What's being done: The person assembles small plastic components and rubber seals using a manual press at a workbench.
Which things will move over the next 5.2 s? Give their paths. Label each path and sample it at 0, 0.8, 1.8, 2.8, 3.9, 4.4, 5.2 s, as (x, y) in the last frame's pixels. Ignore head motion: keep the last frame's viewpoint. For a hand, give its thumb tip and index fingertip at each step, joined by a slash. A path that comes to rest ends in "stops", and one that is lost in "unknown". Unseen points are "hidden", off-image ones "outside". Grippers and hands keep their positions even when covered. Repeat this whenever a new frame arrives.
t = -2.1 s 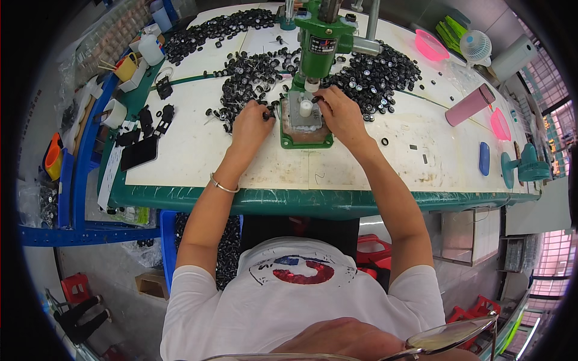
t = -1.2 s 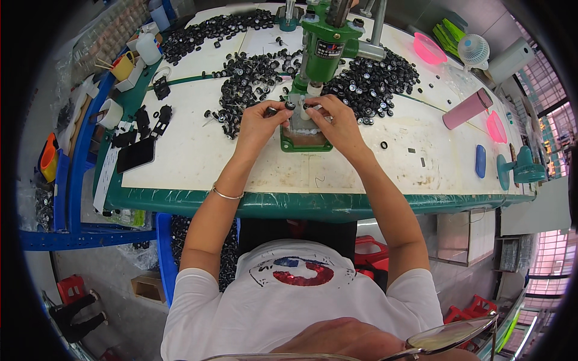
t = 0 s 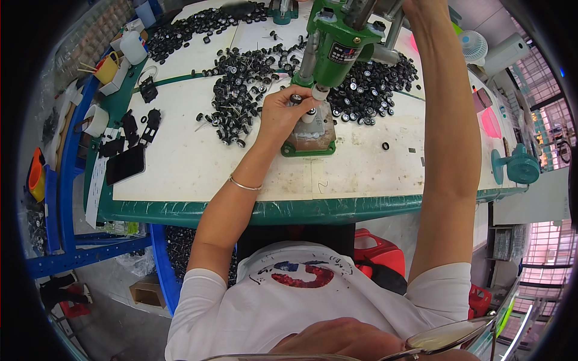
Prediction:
metal press lever: (395, 29) (415, 41) (421, 38) (398, 33) stops
bunch of black wheels on axles: (295, 99) (295, 101) (297, 99) (259, 121) (247, 163) (242, 170) (240, 165)
left hand: (318, 101)/(316, 95) (316, 103)/(314, 98) (315, 99)/(314, 87) (260, 122)/(260, 114) (257, 160)/(256, 154) (257, 166)/(254, 163) (257, 161)/(256, 155)

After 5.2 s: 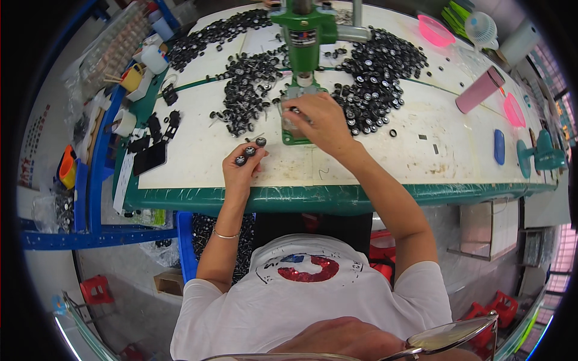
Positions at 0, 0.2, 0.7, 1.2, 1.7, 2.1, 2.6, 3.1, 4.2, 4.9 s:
metal press lever: (358, 14) (358, 14) (358, 14) (358, 14) (358, 14) (358, 14) (360, 6) (343, 10) (346, 9) (355, 11)
bunch of black wheels on axles: (246, 155) (245, 156) (253, 146) (267, 108) (270, 110) (288, 97) (292, 91) (290, 93) (288, 96) (273, 98)
small black wheel: hidden hidden (351, 120) (315, 99) (302, 98) (305, 100) (305, 100) (305, 100) (305, 100) hidden
left hand: (261, 151)/(261, 146) (260, 152)/(260, 148) (274, 141)/(272, 136) (285, 105)/(285, 102) (288, 106)/(286, 103) (306, 97)/(304, 93) (311, 92)/(308, 88) (310, 94)/(307, 88) (307, 96)/(305, 89) (272, 80)/(280, 79)
right hand: (290, 117)/(290, 106) (269, 122)/(267, 112) (354, 126)/(355, 111) (322, 108)/(320, 97) (306, 103)/(307, 95) (333, 86)/(336, 75) outside unknown

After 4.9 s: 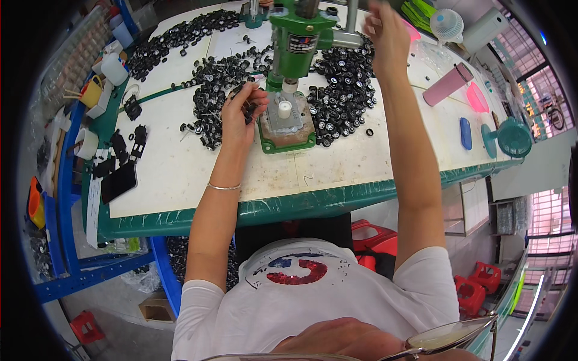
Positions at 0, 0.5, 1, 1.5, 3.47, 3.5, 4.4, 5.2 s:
bunch of black wheels on axles: (247, 105) (254, 102) (267, 119) (212, 120) (234, 97) (232, 98) (275, 161) (249, 109)
small black wheel: hidden hidden hidden hidden hidden hidden (328, 124) (283, 105)
left hand: (247, 86)/(254, 85) (273, 97)/(277, 97) (276, 120)/(278, 108) (229, 122)/(228, 117) (252, 92)/(248, 87) (252, 91)/(247, 87) (279, 165)/(281, 153) (265, 105)/(263, 101)
right hand: (381, 8)/(368, 12) (321, 102)/(321, 95) (290, 115)/(285, 112) (304, 131)/(299, 125) (312, 108)/(309, 103) (305, 110)/(302, 104) (330, 126)/(329, 118) (289, 109)/(287, 102)

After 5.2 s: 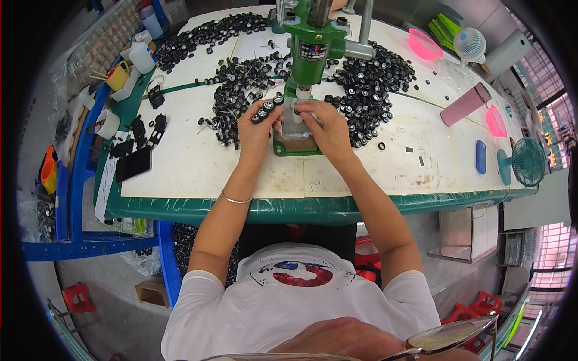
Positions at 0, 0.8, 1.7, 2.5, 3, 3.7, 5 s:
metal press lever: (367, 22) (367, 22) (372, 37) (362, 26) stops
bunch of black wheels on axles: (265, 111) (284, 102) (284, 105) (233, 106) (174, 232) hidden hidden
bunch of black wheels on axles: hidden hidden hidden hidden hidden (249, 139) (264, 141)
left hand: (280, 109)/(279, 105) (304, 103)/(301, 95) (302, 108)/(299, 103) (251, 103)/(246, 107) (183, 244)/(181, 236) (245, 153)/(242, 147) (264, 148)/(264, 143)
right hand: (302, 115)/(301, 108) (382, 1)/(367, 1) (453, 1)/(442, 20) outside (340, 123)/(336, 115) (335, 122)/(332, 114) (334, 117)/(332, 111)

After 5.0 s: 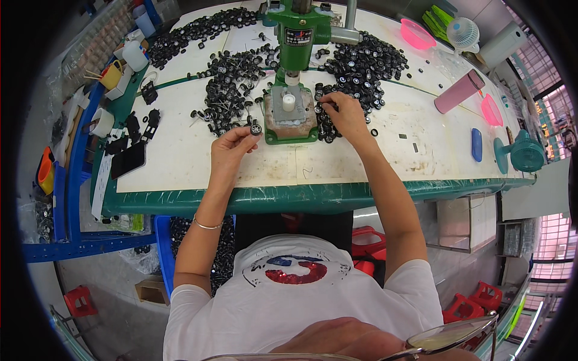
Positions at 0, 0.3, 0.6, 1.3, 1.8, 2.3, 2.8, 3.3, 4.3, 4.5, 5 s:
bunch of black wheels on axles: (256, 130) (257, 123) (267, 107) (290, 88) (292, 91) (289, 93) (276, 87) (252, 122) (249, 106) (252, 108) (267, 97)
small black wheel: (320, 104) (307, 96) (289, 98) (290, 100) (290, 100) (290, 100) (283, 92) hidden hidden hidden hidden
small black wheel: hidden hidden hidden hidden hidden hidden hidden hidden (309, 89) (287, 99) (290, 99)
left hand: (256, 136)/(256, 131) (257, 130)/(256, 126) (267, 114)/(267, 110) (296, 92)/(295, 88) (296, 92)/(295, 88) (293, 94)/(293, 91) (279, 86)/(278, 78) (257, 127)/(255, 117) (272, 102)/(270, 98) (274, 103)/(272, 100) (288, 95)/(286, 90)
right hand: (326, 105)/(324, 99) (313, 94)/(305, 90) (295, 96)/(288, 93) (369, 40)/(362, 34) outside outside/(417, 7) outside (361, 43)/(358, 40) (314, 96)/(312, 88) (295, 102)/(293, 97) (311, 84)/(312, 75)

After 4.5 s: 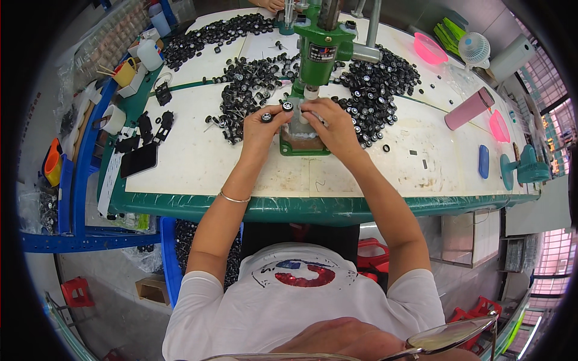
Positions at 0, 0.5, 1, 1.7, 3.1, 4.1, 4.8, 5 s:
metal press lever: (374, 23) (374, 23) (373, 24) (381, 35) (373, 27) (373, 27) (371, 23) (369, 25)
bunch of black wheels on axles: (267, 117) (282, 107) (289, 105) (292, 106) (243, 121) (277, 106) (295, 101) (297, 101)
small black wheel: hidden hidden hidden hidden (334, 116) (307, 110) stops
left hand: (290, 114)/(287, 111) (305, 107)/(303, 102) (313, 106)/(312, 99) (313, 107)/(313, 102) (261, 123)/(257, 120) (297, 107)/(294, 103) (314, 105)/(312, 101) (315, 106)/(313, 103)
right hand: (311, 114)/(309, 109) (328, 97)/(328, 88) outside outside/(420, 8) (337, 119)/(336, 115) (308, 115)/(308, 104) outside outside

